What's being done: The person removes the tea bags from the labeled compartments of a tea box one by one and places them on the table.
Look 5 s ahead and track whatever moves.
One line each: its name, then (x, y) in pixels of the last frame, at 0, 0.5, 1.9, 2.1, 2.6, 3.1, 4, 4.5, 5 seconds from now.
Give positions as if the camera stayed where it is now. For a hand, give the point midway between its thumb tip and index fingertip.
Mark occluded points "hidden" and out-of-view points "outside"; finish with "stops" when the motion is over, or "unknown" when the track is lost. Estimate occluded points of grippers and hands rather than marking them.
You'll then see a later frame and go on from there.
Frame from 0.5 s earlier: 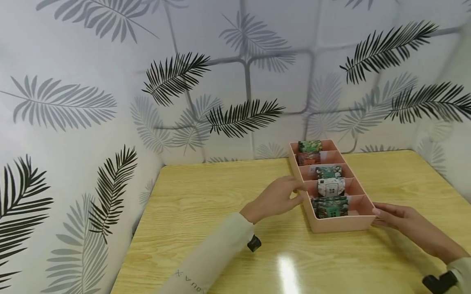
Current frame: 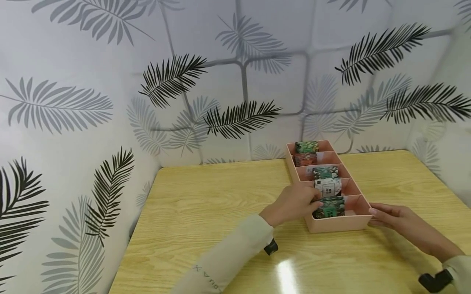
green and black tea bag: (330, 211) (330, 210) (318, 193) (310, 190) (278, 180) (253, 179) (212, 183) (203, 184) (198, 185)
left hand: (315, 200) (315, 201) (302, 180) (294, 177) (264, 169) (242, 167) (207, 171) (201, 171) (196, 173)

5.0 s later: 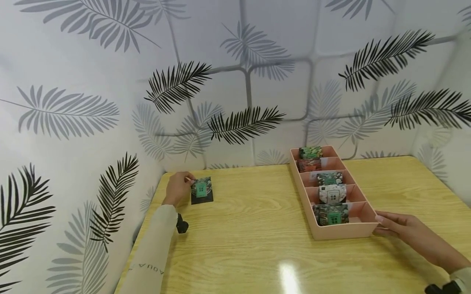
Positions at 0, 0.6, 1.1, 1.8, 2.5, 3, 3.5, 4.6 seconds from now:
left hand: (199, 177) (200, 181) (201, 178) (232, 174) (278, 185) (306, 196) (319, 206) (324, 212)

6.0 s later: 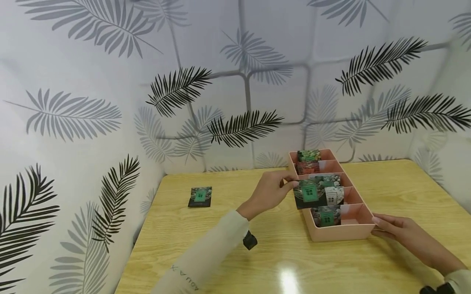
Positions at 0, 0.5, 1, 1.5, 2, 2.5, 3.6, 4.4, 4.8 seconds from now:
green and black tea bag: (310, 193) (290, 191) (268, 188) (249, 186) (236, 189) (227, 193) stops
left hand: (295, 179) (278, 178) (258, 176) (241, 174) (230, 177) (223, 178) (222, 180) (233, 178) (247, 178)

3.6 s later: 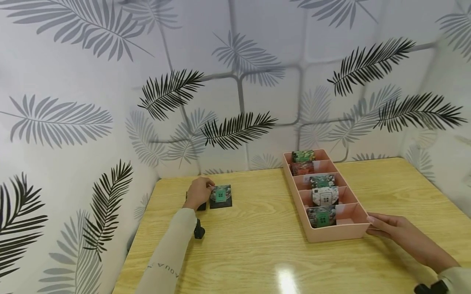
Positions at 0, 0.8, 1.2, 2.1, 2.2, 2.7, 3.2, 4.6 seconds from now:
left hand: (218, 183) (228, 180) (243, 180) (294, 197) (299, 201) (310, 207) (309, 207) (317, 215)

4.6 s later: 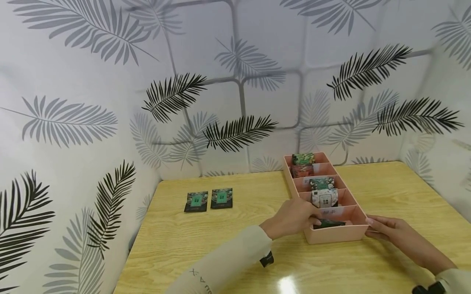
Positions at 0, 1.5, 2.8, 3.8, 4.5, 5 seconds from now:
green and black tea bag: (328, 223) (317, 199) (264, 190) (247, 193) (247, 193) (250, 196)
left hand: (317, 216) (300, 186) (255, 178) (241, 180) stops

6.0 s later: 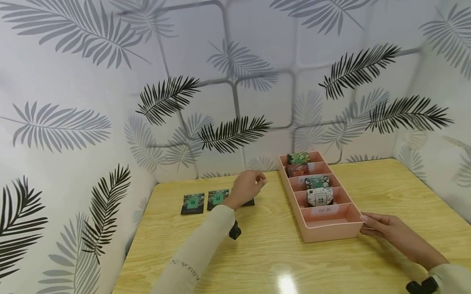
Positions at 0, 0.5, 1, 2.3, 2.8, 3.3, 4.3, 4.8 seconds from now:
white and black tea bag: (320, 198) (320, 198) (320, 198) (325, 200) (320, 193) (311, 188) (274, 193) (246, 206)
left hand: (266, 178) (286, 180) (305, 184) (314, 195) (307, 184) (297, 179) (261, 183) (238, 196)

